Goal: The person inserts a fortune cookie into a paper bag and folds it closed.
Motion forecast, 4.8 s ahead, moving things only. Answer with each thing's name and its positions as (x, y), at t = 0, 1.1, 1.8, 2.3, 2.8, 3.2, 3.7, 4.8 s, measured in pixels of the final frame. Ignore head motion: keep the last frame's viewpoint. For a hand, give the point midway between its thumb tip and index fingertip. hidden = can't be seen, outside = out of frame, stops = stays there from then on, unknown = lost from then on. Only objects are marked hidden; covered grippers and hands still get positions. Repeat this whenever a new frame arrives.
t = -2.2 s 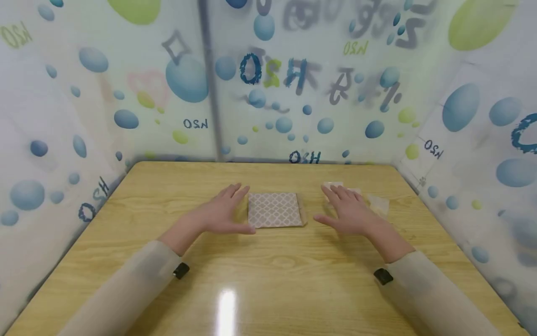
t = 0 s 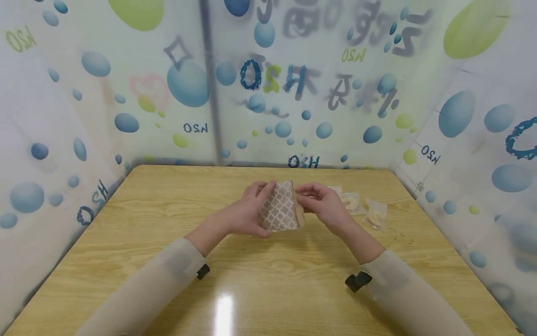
left hand: (269, 207) (265, 206) (269, 211) (275, 213) (264, 206) (264, 207) (258, 207) (257, 206)
right hand: (293, 194) (291, 193) (285, 190) (283, 194) (290, 191) (292, 197) (308, 199) (368, 211)

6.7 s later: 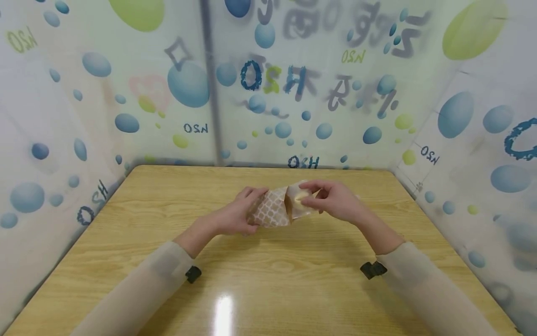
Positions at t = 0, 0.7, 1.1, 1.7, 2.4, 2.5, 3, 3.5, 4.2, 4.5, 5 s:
fortune cookie in clear wrapper: (352, 203) (352, 203) (352, 203) (352, 203) (352, 203) (352, 203) (351, 204) (358, 206) (337, 196) (317, 200) (299, 202)
right hand: (296, 196) (296, 193) (295, 197) (287, 203) (333, 191) (341, 192) (345, 198) (352, 204) (332, 192) (314, 195) (298, 198)

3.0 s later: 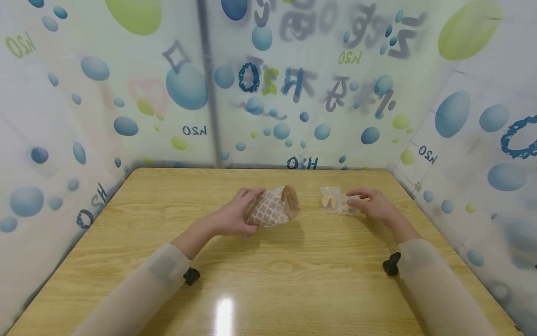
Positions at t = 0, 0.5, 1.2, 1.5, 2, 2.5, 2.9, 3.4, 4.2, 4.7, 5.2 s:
fortune cookie in clear wrapper: (349, 204) (356, 206) (334, 197) (314, 200) (296, 203) (294, 204) (288, 201) hidden hidden hidden hidden
right hand: (343, 198) (351, 204) (330, 192) (312, 195) (296, 199) (286, 202) (294, 198) (288, 202) (287, 204) (305, 198) (329, 194)

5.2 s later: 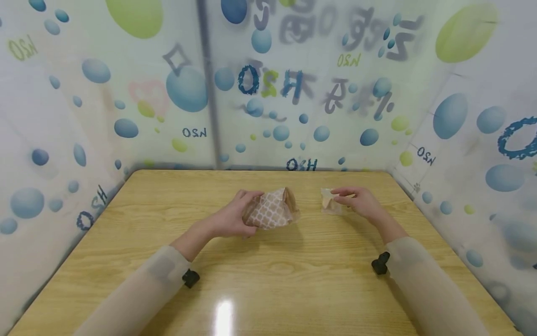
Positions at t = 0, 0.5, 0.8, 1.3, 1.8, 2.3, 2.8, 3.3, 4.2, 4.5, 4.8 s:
fortune cookie in clear wrapper: (331, 201) (329, 200) (330, 205) (320, 195) (302, 210) (296, 206) (295, 204) (294, 201) (290, 203) (288, 202) hidden
right hand: (329, 195) (324, 201) (325, 204) (317, 193) (300, 203) (293, 199) (287, 200) (287, 199) (292, 198) (287, 199) (284, 201)

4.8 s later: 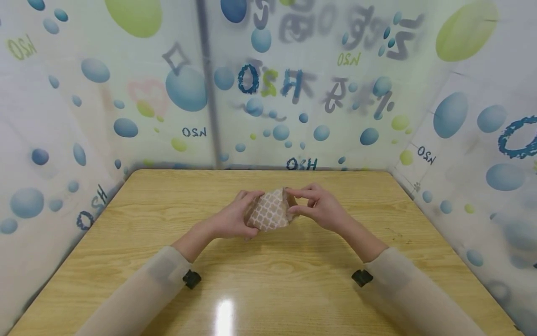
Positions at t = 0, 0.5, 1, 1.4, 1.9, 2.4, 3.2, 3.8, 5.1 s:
patterned brown paper bag: (270, 211) (270, 211) (272, 211) (269, 204) (276, 198) (281, 205) (280, 206) (278, 207) (279, 220)
left hand: (257, 213) (257, 213) (259, 212) (255, 208) (263, 205) (264, 195) (267, 201) (268, 195) (266, 204)

